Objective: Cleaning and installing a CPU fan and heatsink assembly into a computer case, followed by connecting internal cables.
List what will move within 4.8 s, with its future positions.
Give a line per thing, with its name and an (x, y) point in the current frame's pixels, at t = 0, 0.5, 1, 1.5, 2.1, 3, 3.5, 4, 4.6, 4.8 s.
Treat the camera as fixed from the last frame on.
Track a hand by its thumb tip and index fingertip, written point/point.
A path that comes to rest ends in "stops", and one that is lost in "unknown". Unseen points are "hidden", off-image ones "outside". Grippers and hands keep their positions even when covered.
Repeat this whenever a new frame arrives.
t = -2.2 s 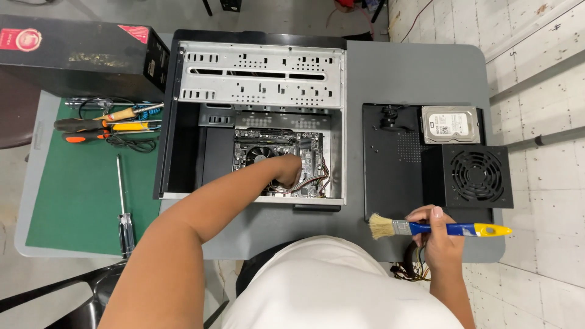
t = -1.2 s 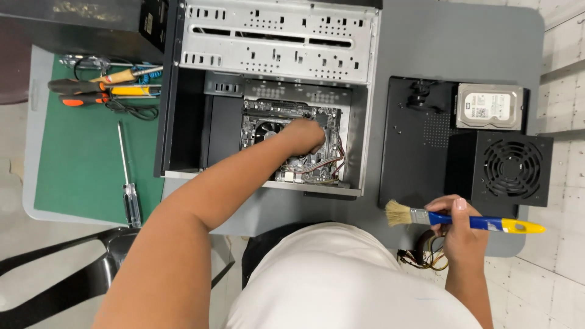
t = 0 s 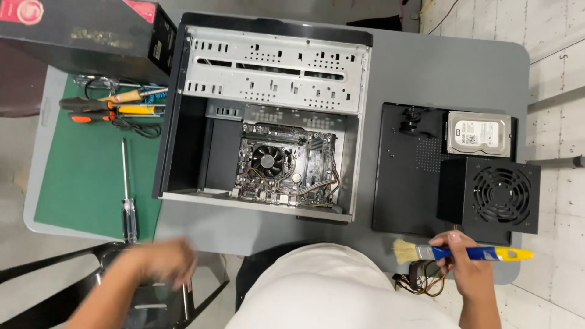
blue and yellow paintbrush: (463, 253) (463, 236) (528, 217) (569, 253) (477, 271) (563, 303) outside (260, 262) (240, 250) (304, 239)
open computer case: (265, 119) (265, 119) (265, 119) (265, 119) (269, 113) (278, 110) stops
black power supply with cables: (492, 195) (492, 195) (492, 195) (492, 195) (496, 198) (543, 224) (340, 241) (272, 203) (257, 189) (257, 189)
left hand: (182, 276)/(184, 289) (227, 328)/(228, 322) (247, 263)/(250, 255) (259, 265)/(262, 271) (274, 173)/(265, 170) (319, 215)/(321, 212) (340, 262)/(306, 220) (255, 224)/(232, 184) (170, 196)/(165, 186) (143, 216)/(119, 210)
right hand: (453, 232)/(431, 245) (450, 224)/(436, 224) (508, 194)/(509, 201) (545, 221)/(547, 236) (453, 233)/(457, 233) (534, 248)/(525, 257) (347, 293)/(362, 295) (263, 249)/(269, 234) (260, 229)/(265, 218) (325, 214)/(334, 213)

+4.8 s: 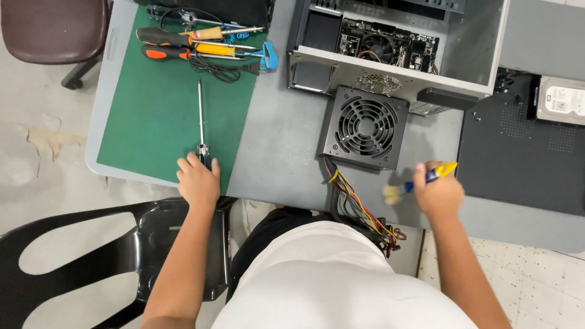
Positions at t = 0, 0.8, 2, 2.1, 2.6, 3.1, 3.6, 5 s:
blue and yellow paintbrush: (420, 182) (422, 169) stops
long screwdriver with clear and black handle: (202, 142) (447, 184) (431, 168) (430, 168) (424, 169) (364, 149) (351, 153) (358, 155)
left hand: (216, 164)/(193, 155) (344, 171)/(339, 151) (342, 162)/(350, 133) (342, 162)/(350, 133) (342, 163)/(350, 134) (339, 163)/(347, 134) (336, 162)/(341, 136) (372, 168)/(371, 160)
right hand: (418, 168)/(423, 169) (424, 184)/(425, 177) (437, 156)/(423, 163) (435, 157)/(422, 163) (419, 156)/(409, 166) (344, 154)/(353, 140) (333, 151)/(367, 144) (365, 193)/(368, 128)

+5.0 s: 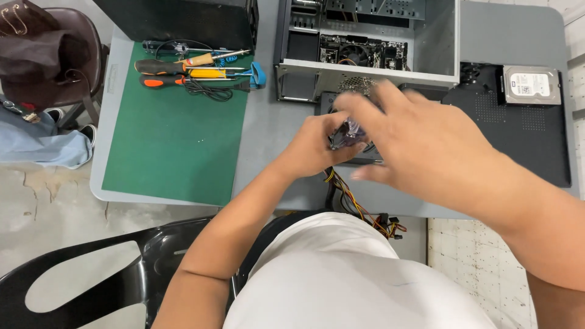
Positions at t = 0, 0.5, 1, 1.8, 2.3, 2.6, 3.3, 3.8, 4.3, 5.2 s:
long screwdriver with clear and black handle: (347, 134) (345, 137) (346, 132) (354, 131) (361, 137) (350, 136) (358, 115) (369, 125) (395, 124) (485, 143)
left hand: (362, 146)/(360, 139) (362, 146)/(362, 127) (365, 139)/(352, 130) (370, 135)/(363, 125) (363, 147)/(367, 134) (363, 144)/(361, 129) (357, 138)/(357, 129) (349, 144)/(357, 124) (328, 154)/(330, 147) (262, 155)/(262, 153)
right hand: (358, 165)/(353, 107) (340, 129)/(394, 112) (358, 129)/(367, 99) (392, 123)/(370, 114) (361, 157)/(378, 116) (370, 145)/(357, 120) (402, 133)/(357, 114) (355, 129)/(356, 85) (391, 122)/(393, 114) (503, 132)/(497, 133)

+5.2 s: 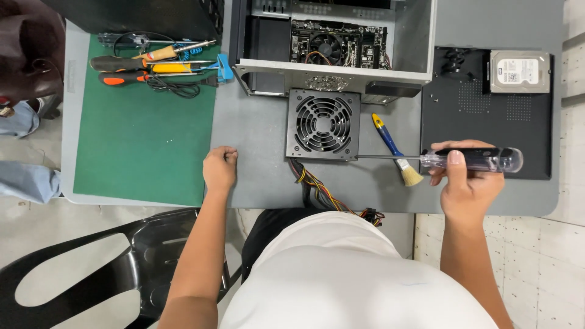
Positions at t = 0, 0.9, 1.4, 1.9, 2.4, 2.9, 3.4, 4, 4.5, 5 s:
long screwdriver with clear and black handle: (439, 159) (439, 156) (439, 157) (441, 159) (416, 157) (385, 153) (383, 152) (396, 149) (403, 143) (403, 147)
left hand: (233, 154)/(233, 152) (194, 132)/(197, 132) (213, 127)/(208, 119) (300, 140)/(284, 118) (305, 142)/(288, 112) (398, 168)/(401, 154) (400, 165)/(401, 152) (400, 164)/(402, 150) (397, 157)/(400, 148) (398, 163)/(407, 146)
right hand: (456, 150)/(452, 149) (454, 148)/(451, 146) (455, 149)/(452, 146) (460, 152)/(454, 149) (412, 160)/(427, 142) (398, 160)/(407, 147) (406, 184)/(396, 130) (398, 147)/(436, 133) (391, 143)/(445, 127) (398, 144)/(449, 130)

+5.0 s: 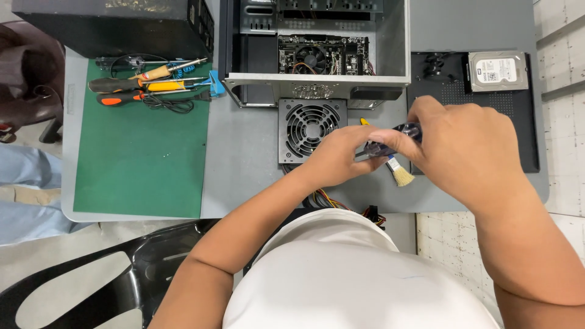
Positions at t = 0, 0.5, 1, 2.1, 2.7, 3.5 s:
long screwdriver with clear and black handle: (386, 143) (380, 148) (379, 147) (376, 151) (403, 169) (465, 196)
left hand: (384, 159)/(390, 142) (385, 159)/(386, 145) (379, 160)/(376, 146) (387, 162)/(378, 156) (343, 160)/(341, 157) (343, 161)/(338, 151)
right hand: (380, 138)/(426, 122) (401, 147)/(401, 141) (404, 165)/(386, 135) (376, 166)/(382, 127) (390, 166)/(406, 155) (498, 198)/(501, 189)

